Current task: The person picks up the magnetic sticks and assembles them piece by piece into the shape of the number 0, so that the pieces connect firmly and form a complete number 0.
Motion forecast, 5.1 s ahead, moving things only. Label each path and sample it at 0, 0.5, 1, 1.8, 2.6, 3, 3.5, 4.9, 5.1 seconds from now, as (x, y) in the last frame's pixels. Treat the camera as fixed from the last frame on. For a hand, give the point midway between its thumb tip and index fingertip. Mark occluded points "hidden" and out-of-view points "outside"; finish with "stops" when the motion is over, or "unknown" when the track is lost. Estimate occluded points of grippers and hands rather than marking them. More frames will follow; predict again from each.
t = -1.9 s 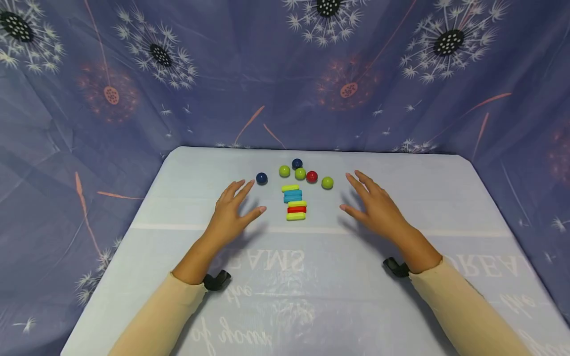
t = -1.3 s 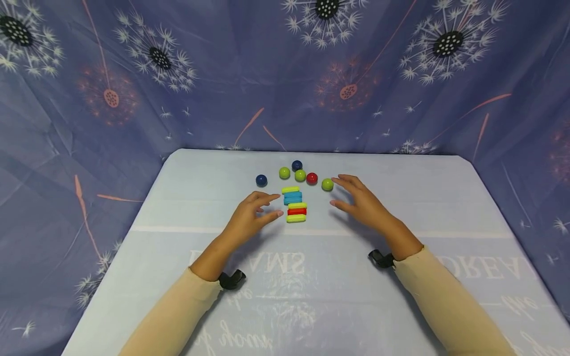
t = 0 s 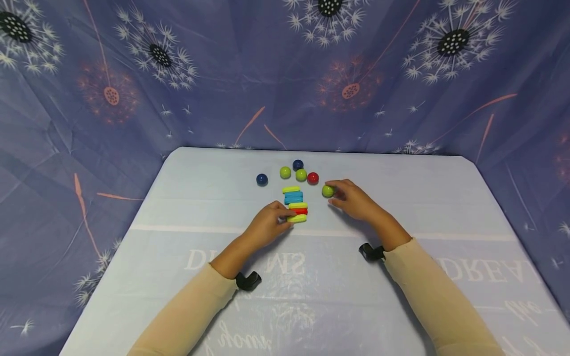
green magnetic ball: (328, 191) (326, 202) (320, 215) (316, 221) stops
left hand: (294, 221) (295, 224) (296, 224) (297, 222) (286, 204) (272, 182) (265, 177) (266, 185) (266, 188)
right hand: (328, 193) (326, 205) (321, 217) (316, 222) stops

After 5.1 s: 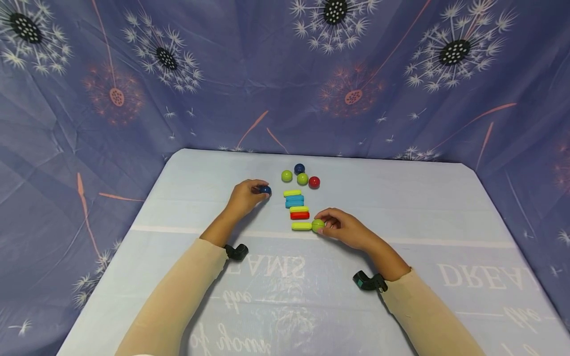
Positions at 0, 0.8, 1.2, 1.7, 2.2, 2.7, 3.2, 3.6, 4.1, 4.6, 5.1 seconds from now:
dark blue magnetic ball: (266, 191) (272, 207) (276, 214) (280, 221) (285, 226) stops
left hand: (268, 191) (273, 207) (277, 215) (282, 223) (286, 227) (287, 226) (289, 221) (294, 216) (298, 217) stops

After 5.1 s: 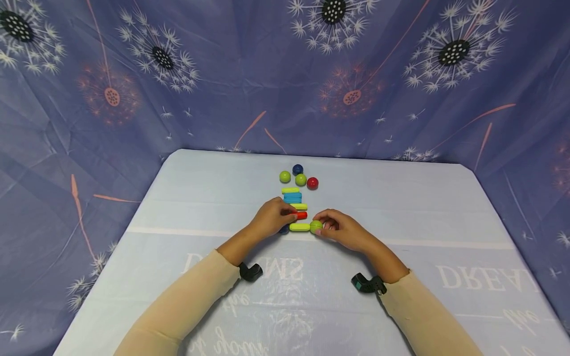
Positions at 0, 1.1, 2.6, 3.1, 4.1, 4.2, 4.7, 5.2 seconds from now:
red magnetic stick: (300, 216) (277, 209) (272, 239) (279, 241) stops
left hand: (297, 217) (274, 212) (276, 235) (281, 231) (283, 225) stops
right hand: (316, 227) (315, 228) (316, 226) (316, 226) (316, 225) (316, 225) (317, 220) (320, 203)

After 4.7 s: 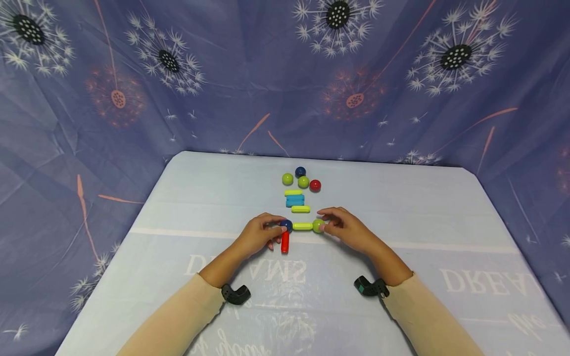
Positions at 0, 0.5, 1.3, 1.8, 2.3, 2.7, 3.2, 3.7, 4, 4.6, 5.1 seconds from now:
red magnetic stick: (285, 242) (285, 240) (286, 235) stops
red magnetic ball: (315, 185) (315, 185) (315, 185) (315, 185) (315, 187) (316, 186) (315, 185) (307, 202) (298, 219) (286, 246) (286, 249)
right hand: (320, 222) (323, 205) (320, 187) (317, 184) (317, 187) (318, 186) (317, 186) (309, 202) (299, 220) (287, 248) (286, 251)

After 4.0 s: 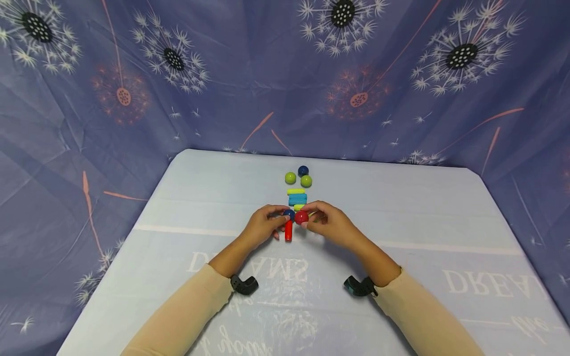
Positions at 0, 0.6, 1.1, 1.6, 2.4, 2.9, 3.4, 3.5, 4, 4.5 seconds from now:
red magnetic ball: (301, 218) (289, 244) (288, 248) (288, 248) (287, 249) stops
left hand: (289, 215) (289, 215) (289, 216) (289, 217) (290, 216) (291, 215) (295, 209) (296, 208) (301, 209) (304, 211)
right hand: (302, 219) (290, 247) (288, 249) (288, 250) (307, 219) (317, 215) (317, 218) stops

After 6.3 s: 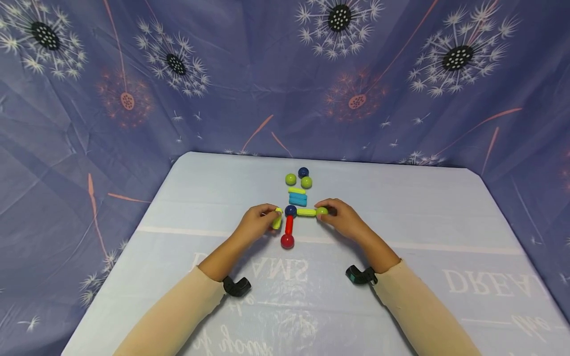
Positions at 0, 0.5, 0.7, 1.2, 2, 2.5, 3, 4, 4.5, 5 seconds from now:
yellow magnetic stick: (277, 220) (277, 238) (275, 247) (280, 261) (284, 257) stops
left hand: (280, 214) (280, 230) (278, 236) (284, 247) (287, 243) (288, 236) (291, 240) stops
right hand: (317, 212) (318, 211) (318, 211) (317, 211) (317, 211) (317, 210) (316, 208) (312, 185) (307, 181) (307, 183)

